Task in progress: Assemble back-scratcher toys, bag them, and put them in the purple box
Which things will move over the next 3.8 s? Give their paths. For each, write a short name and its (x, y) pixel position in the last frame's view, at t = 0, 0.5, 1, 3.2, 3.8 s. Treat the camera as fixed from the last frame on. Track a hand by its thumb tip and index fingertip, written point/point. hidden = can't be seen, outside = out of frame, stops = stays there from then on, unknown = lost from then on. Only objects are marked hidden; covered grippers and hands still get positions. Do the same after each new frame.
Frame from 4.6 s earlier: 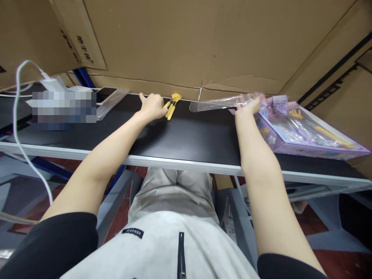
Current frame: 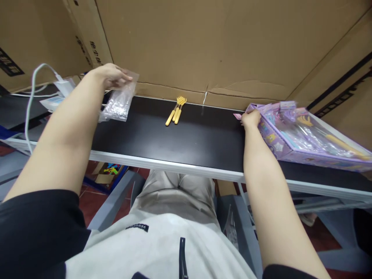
clear plastic bag: (121, 98) (115, 100) (118, 105) stops
left hand: (130, 84)/(129, 78) (116, 88)/(120, 84) (107, 102)/(101, 91) (114, 60)/(116, 57) (129, 108)/(127, 103)

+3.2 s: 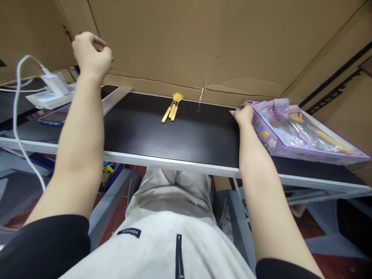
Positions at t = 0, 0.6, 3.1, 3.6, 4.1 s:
left hand: (107, 53)/(109, 49) (124, 104)/(122, 98) (153, 99)/(157, 99) (154, 99)/(160, 100) (171, 102)/(175, 102)

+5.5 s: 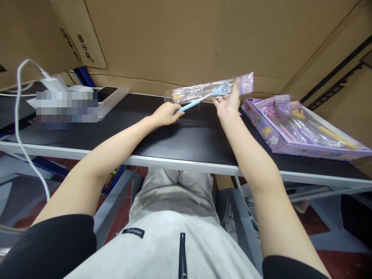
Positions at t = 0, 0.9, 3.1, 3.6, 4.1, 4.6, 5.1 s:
blue back scratcher: (202, 99) (167, 100) (172, 97) stops
clear plastic bag: (208, 91) (225, 92) (217, 118) (207, 127) (196, 142) (195, 149) (184, 142)
pink header card: (246, 83) (263, 92) (237, 83) (211, 90) (191, 100) (193, 106) (192, 104)
left hand: (183, 114)/(179, 118) (166, 105)/(159, 106) (98, 99)/(83, 91) (163, 81)/(164, 82) (190, 109)/(185, 109) (190, 114)/(188, 112) (188, 110)/(185, 109)
right hand: (229, 75)/(221, 81) (255, 81)/(249, 82) (238, 84)/(235, 88) (212, 87)/(211, 93) (190, 96)/(192, 105) (195, 96)/(203, 103) (193, 100)/(198, 102)

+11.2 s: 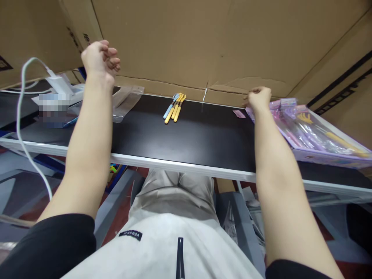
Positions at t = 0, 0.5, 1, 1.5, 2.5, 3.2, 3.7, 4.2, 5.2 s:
blue back scratcher: hidden hidden hidden hidden (218, 93) (211, 99) (205, 98) (185, 97) (163, 92)
clear plastic bag with pink header: hidden hidden hidden hidden (227, 89) (220, 98) (216, 99) (240, 105) (236, 105)
left hand: (105, 56)/(108, 46) (156, 91)/(159, 88) (170, 104)/(174, 103) (173, 105)/(177, 103) (193, 117)/(184, 118) (194, 110)/(181, 116) (189, 105)/(181, 112) (166, 88)/(163, 96) (151, 85)/(153, 93)

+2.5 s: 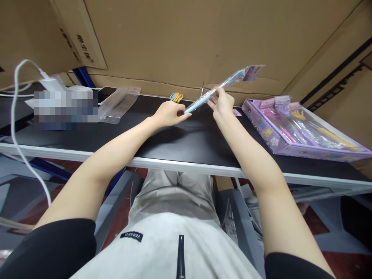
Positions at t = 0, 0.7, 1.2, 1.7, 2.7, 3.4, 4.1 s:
blue back scratcher: (214, 92) (207, 98) (202, 98) (181, 96) (159, 92) (165, 108) (166, 113)
clear plastic bag with pink header: (223, 88) (216, 97) (212, 98) (236, 104) (232, 104) (229, 103) (204, 104)
left hand: (190, 116)/(182, 118) (191, 109)/(178, 115) (186, 105)/(178, 112) (163, 88)/(160, 96) (147, 85)/(150, 93) (163, 116)/(162, 114) (176, 101)/(177, 101)
right hand: (214, 84)/(217, 90) (219, 85)/(219, 95) (226, 88)/(228, 92) (255, 104)/(257, 100) (248, 101)/(252, 97) (244, 99)/(249, 94) (218, 89)/(219, 87)

